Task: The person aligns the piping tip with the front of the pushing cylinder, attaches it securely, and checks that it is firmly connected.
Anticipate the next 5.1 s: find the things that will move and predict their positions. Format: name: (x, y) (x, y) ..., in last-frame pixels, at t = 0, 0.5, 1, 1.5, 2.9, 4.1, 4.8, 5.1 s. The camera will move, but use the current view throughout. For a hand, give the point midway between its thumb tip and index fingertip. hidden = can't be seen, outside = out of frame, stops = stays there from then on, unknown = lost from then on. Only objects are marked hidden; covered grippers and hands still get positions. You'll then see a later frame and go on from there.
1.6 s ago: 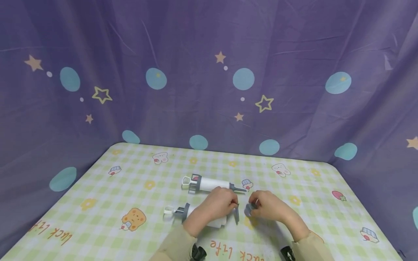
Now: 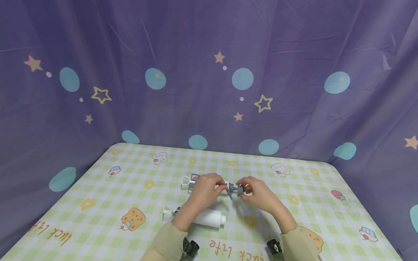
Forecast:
slim gray piping tip: (230, 192) (229, 186) (228, 179) (228, 175) (231, 178) (240, 187) (242, 205) (240, 212)
gray screw-on coupler cap: (240, 191) (239, 184) (237, 180) (235, 177) (234, 178) (231, 183) (234, 203) (233, 210)
left hand: (221, 187) (219, 180) (218, 175) (217, 173) (224, 177) (223, 177) (218, 192) (216, 198)
right hand: (234, 191) (233, 184) (231, 180) (229, 178) (227, 179) (225, 183) (227, 202) (227, 210)

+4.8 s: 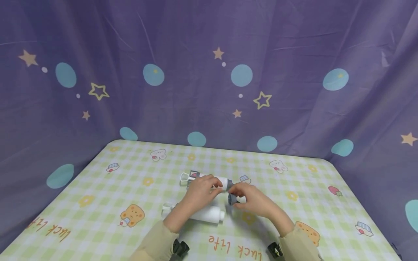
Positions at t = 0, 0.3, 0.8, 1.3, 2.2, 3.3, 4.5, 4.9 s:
white piping syringe cylinder: (199, 214) (199, 214) (201, 212) (200, 211) (201, 202) (206, 185) (209, 175) (209, 173)
slim gray piping tip: (240, 202) (239, 209) (237, 214) (236, 211) (234, 204) (239, 185) (242, 173) (243, 172)
gray screw-on coupler cap: (233, 199) (231, 206) (229, 214) (226, 215) (226, 204) (230, 184) (233, 174) (233, 172)
left hand: (217, 188) (215, 195) (212, 211) (207, 214) (209, 203) (214, 186) (218, 176) (217, 174)
right hand: (226, 198) (226, 206) (224, 214) (220, 216) (220, 204) (224, 184) (227, 174) (227, 173)

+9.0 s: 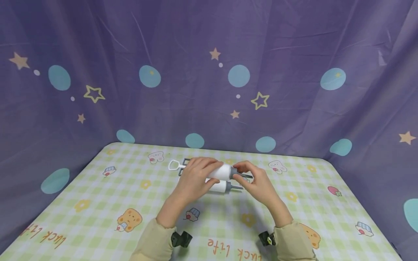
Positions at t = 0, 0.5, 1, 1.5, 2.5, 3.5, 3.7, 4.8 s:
gray screw-on coupler cap: (234, 173) (236, 175) (233, 172) (234, 173) (233, 174) (234, 174) (234, 174) (233, 181)
right hand: (228, 172) (231, 170) (229, 172) (228, 174) (227, 176) (227, 176) (228, 175) (226, 182)

